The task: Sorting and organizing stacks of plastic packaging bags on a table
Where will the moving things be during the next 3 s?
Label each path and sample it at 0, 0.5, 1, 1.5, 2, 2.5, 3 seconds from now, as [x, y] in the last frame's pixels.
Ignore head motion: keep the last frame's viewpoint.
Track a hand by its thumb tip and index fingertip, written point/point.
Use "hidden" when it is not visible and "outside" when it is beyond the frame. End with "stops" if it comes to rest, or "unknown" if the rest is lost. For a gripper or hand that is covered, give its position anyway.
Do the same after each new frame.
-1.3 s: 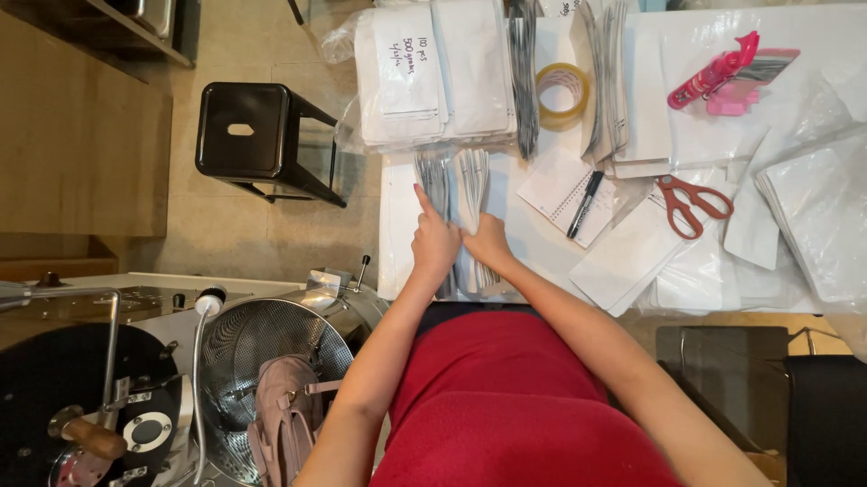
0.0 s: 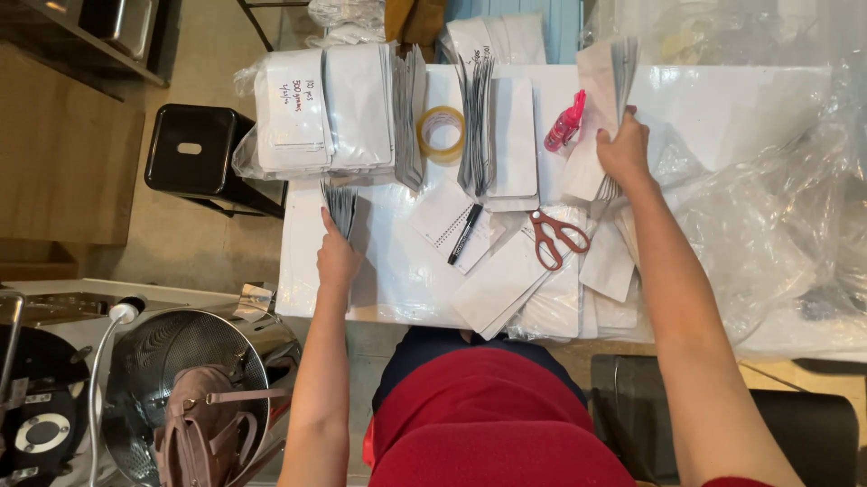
stack of white packaging bags: [606, 119] [580, 125] [570, 131] [562, 129] [556, 130] [576, 128] [564, 130]
right hand: [603, 131]/[620, 115] [582, 132]/[593, 112] [567, 132]/[587, 110] [549, 139]/[573, 109] [532, 171]/[572, 117] [586, 120]/[638, 91] [584, 109]/[613, 88]

